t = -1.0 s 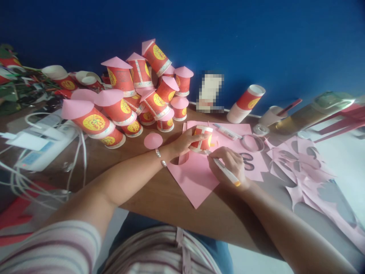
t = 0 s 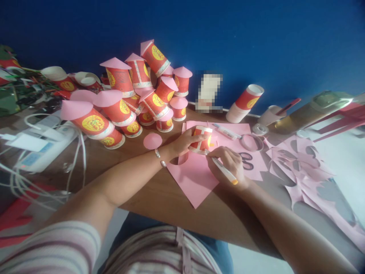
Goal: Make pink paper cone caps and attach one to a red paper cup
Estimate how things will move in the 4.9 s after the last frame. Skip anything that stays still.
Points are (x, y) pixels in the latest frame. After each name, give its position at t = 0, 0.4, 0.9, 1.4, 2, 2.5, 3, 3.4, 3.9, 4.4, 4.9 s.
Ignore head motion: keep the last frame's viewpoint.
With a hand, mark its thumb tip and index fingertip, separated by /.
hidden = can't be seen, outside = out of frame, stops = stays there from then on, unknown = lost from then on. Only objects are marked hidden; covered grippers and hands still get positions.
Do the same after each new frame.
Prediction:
right hand: (211, 154)/(209, 160) (210, 158)/(208, 163) (206, 160)/(204, 162) (205, 160)/(205, 161) (210, 155)/(209, 159) stops

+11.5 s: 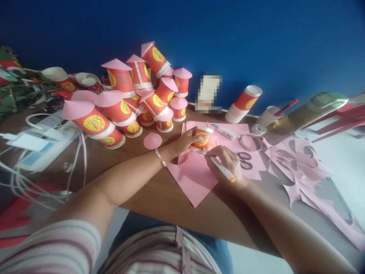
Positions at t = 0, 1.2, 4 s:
red paper cup with yellow emblem: (201, 139) (200, 138) (197, 133)
white marker with yellow end: (222, 168) (225, 173) (219, 154)
left hand: (209, 137)/(206, 137) (205, 133)/(205, 134) (195, 123)/(201, 123)
right hand: (210, 154)/(208, 159) (209, 159)/(208, 163) (210, 148)/(209, 143)

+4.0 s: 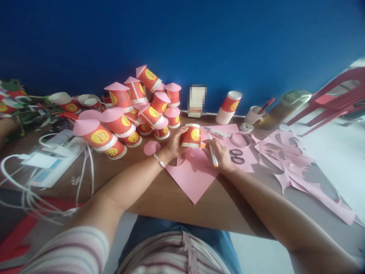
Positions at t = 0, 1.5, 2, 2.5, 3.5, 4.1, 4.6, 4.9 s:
white marker with yellow end: (213, 152) (208, 149) (209, 150) (215, 145) (219, 134) (225, 137) (208, 145) (209, 146)
left hand: (188, 127)/(194, 127) (185, 125)/(196, 127) (187, 126)/(192, 128) (187, 130)/(195, 127) (187, 129)/(195, 128) (190, 129)/(195, 129) (195, 132)/(199, 133) (194, 130)/(197, 131)
right hand: (204, 148)/(203, 144) (204, 148)/(201, 141) (207, 149)/(203, 143) (211, 143)/(207, 137) (222, 136)/(216, 129) (215, 131)/(214, 126) (198, 145)/(197, 132) (200, 144)/(196, 133)

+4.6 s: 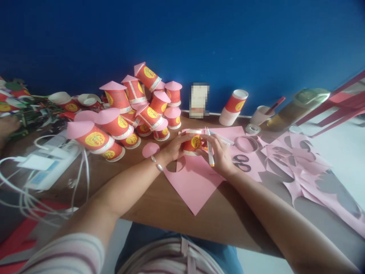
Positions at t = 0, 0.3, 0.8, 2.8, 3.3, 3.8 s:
white marker with yellow end: (209, 149) (211, 150) (212, 147) (210, 164) (205, 165) (208, 164)
left hand: (195, 135)/(200, 135) (194, 133)/(198, 133) (189, 127)/(195, 127) unknown
right hand: (198, 149)/(198, 135) (201, 148)/(197, 136) (203, 145)/(201, 134) (200, 156)/(197, 154) stops

